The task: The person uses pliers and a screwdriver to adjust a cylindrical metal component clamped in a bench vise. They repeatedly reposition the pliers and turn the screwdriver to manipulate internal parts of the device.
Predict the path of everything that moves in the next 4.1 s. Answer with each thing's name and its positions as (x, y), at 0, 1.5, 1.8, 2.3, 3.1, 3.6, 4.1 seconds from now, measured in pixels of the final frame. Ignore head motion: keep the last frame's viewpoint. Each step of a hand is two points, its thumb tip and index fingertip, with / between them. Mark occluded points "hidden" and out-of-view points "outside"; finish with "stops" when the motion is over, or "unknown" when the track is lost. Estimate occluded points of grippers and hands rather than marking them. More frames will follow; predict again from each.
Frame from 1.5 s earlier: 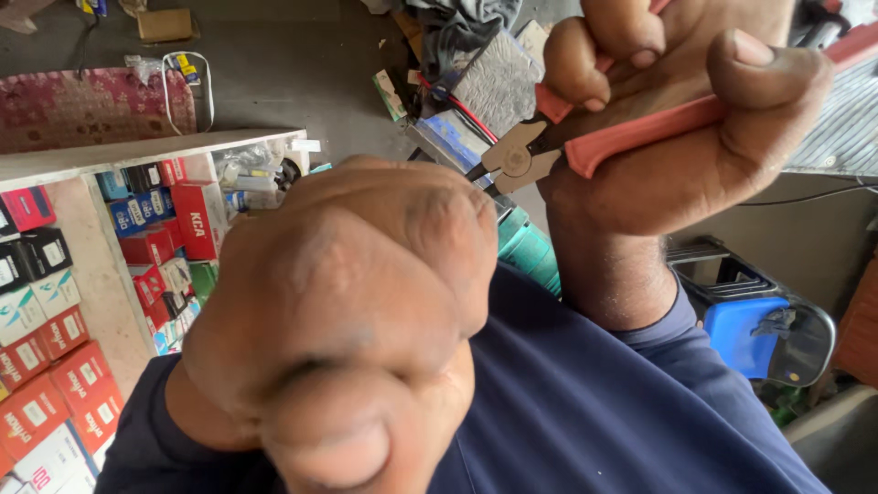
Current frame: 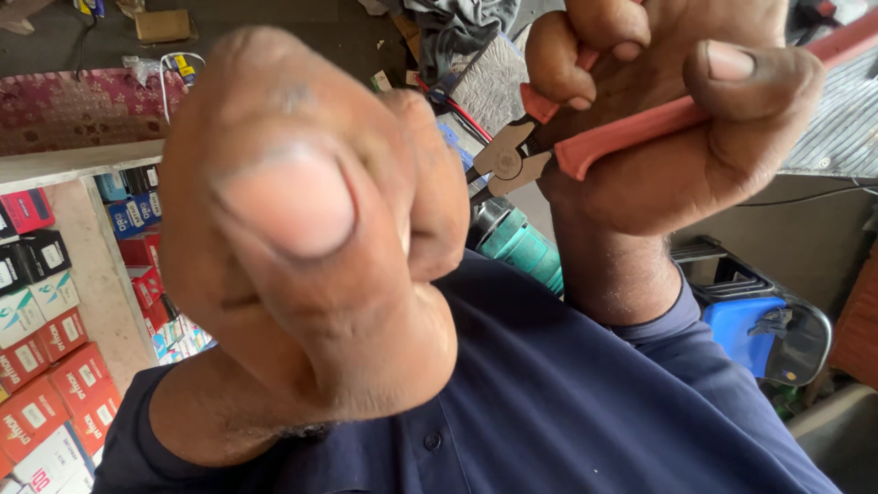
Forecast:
green-handled screwdriver with steel shaft: hidden (207, 258) (299, 272) (409, 288) (421, 342) (438, 330) (453, 319)
left hand: (364, 143)/(356, 197) (160, 295)/(273, 245) (335, 336)/(302, 357) outside/(495, 475) outside/(402, 487) outside/(313, 426) outside/(509, 474)
right hand: (726, 61)/(687, 23) (708, 63)/outside (714, 68)/outside (719, 61)/outside (733, 46)/(690, 83) (725, 56)/(684, 87) (716, 59)/(690, 79)

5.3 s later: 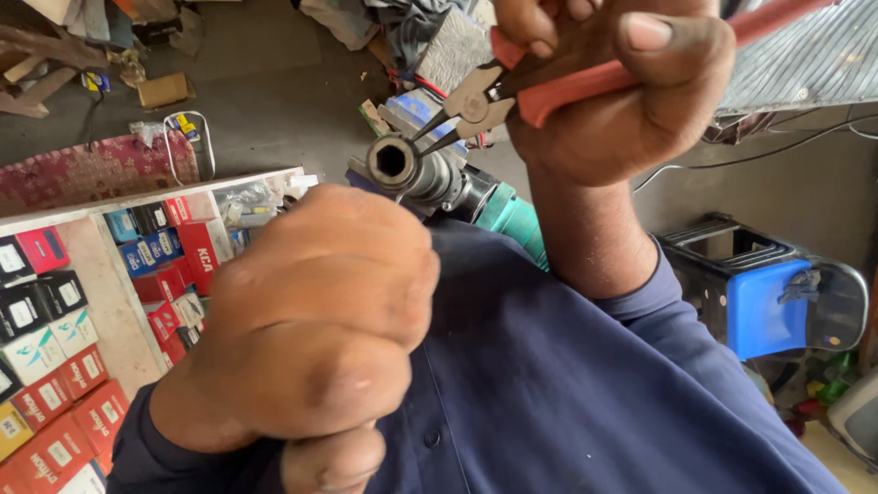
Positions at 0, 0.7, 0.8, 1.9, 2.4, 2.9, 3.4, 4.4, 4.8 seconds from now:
red-handled circlip pliers: (538, 78) (561, 232) (555, 241) (650, 64) (637, 17) stops
green-handled screwdriver with steel shaft: hidden (48, 347) (46, 317) (348, 205) (369, 214) (283, 213) (162, 122) (362, 88) (396, 83)
left hand: (409, 437)/(401, 378) outside/(159, 322) outside/(130, 285) (417, 179)/(380, 120) (430, 174)/(381, 121) (300, 172)/(300, 144) (205, 96)/(213, 90) (403, 175)/(358, 107) (380, 183)/(378, 107)
right hand: (654, 25)/(628, 8) (545, 301)/(833, 221) (526, 312)/(808, 273) (748, 58)/(688, 53) (664, 46)/outside (690, 66)/(711, 39) (328, 176)/(356, 69) (366, 193)/(384, 160) (365, 199)/(380, 152)

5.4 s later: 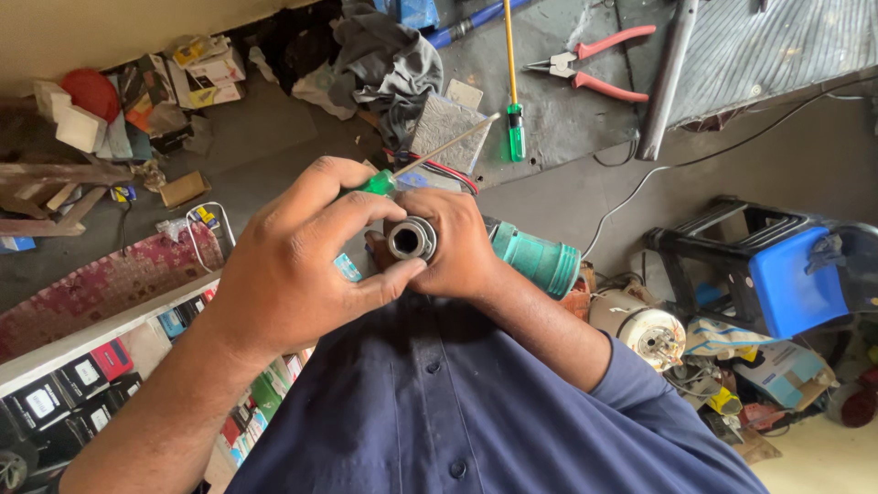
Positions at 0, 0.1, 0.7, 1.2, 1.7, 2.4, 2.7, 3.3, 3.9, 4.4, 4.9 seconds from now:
green-handled screwdriver with steel shaft: (392, 177) (389, 181) (355, 228) (383, 297) (363, 319) (324, 329) (361, 297) (370, 289) (419, 386) (432, 399) (457, 380)
left hand: (411, 264)/(389, 205) (406, 267)/(389, 210) (348, 255)/(350, 242) (386, 310)/(379, 285) (372, 325)/(355, 315) (417, 344)/(360, 285) (457, 306)/(376, 237) (409, 317)/(363, 254) (466, 358)/(449, 342) outside/(464, 423) (505, 486)/(489, 413)
right hand: (378, 247)/(396, 227) (378, 249)/(392, 226) (378, 249)/(395, 231) (375, 246)/(399, 230) (376, 247)/(400, 226) (379, 245)/(397, 219) (387, 254)/(400, 219) (385, 258)/(389, 205) (378, 243)/(390, 215) (368, 251)/(394, 230) (372, 252)/(397, 232)

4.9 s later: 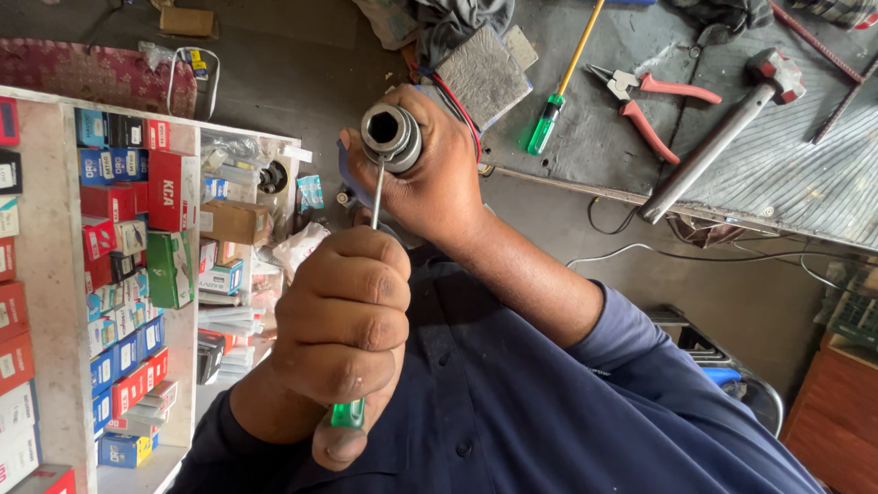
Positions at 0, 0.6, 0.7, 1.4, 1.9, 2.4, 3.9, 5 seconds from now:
green-handled screwdriver with steel shaft: (362, 302) (349, 293) (346, 294) (341, 302) (356, 289) (355, 302) (310, 269) (334, 259)
left hand: (353, 436)/(378, 358) (332, 442)/(371, 348) (323, 444)/(367, 346) (281, 473)/(343, 358) (328, 481)/(377, 324) (444, 419)/(376, 352) (301, 373)/(298, 328) (313, 387)/(306, 333)

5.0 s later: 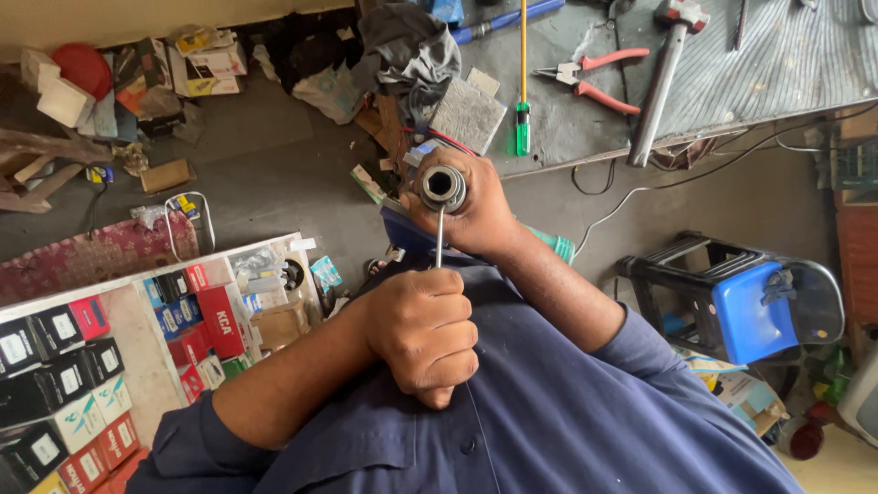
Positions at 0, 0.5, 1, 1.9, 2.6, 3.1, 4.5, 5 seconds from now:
green-handled screwdriver with steel shaft: (439, 288) (437, 285) (434, 283) (436, 285) (436, 287) (434, 285) (447, 235) (425, 256)
left hand: (469, 388)/(443, 352) (460, 375)/(442, 350) (455, 373)/(440, 346) (459, 369)/(440, 346) (459, 366)/(438, 346) (455, 356)/(432, 342) (450, 331)/(435, 298) (470, 365)/(440, 330)
right hand: (406, 201)/(425, 190) (407, 202)/(425, 191) (405, 203)/(424, 194) (404, 215)/(423, 189) (420, 223)/(428, 175) (396, 207)/(423, 188) stops

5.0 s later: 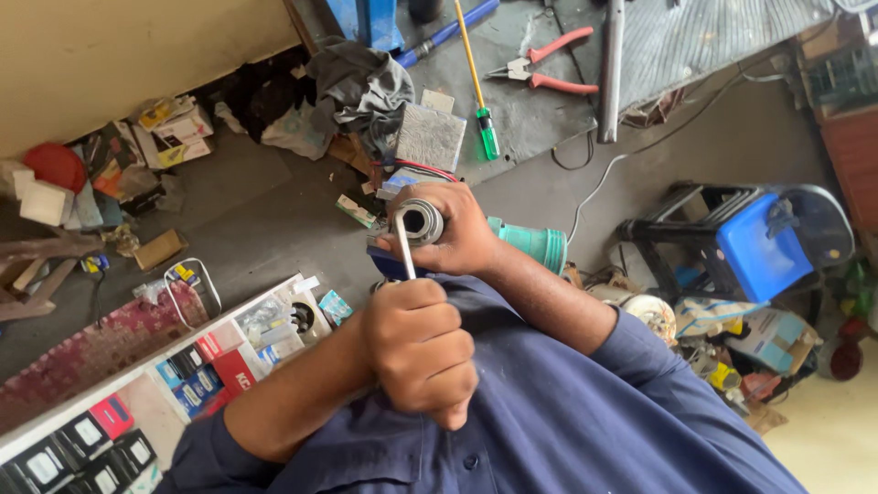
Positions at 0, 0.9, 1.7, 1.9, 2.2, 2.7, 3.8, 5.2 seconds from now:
green-handled screwdriver with steel shaft: (416, 295) (429, 351) (424, 337) (437, 333) (447, 323) (446, 337) (476, 300) (479, 276)
left hand: (482, 393)/(446, 364) (475, 415)/(446, 397) (470, 388)/(445, 381) (490, 416)/(459, 394) (502, 416)/(468, 395) (509, 419)/(473, 392) (565, 352)/(532, 346) (598, 363)/(559, 351)

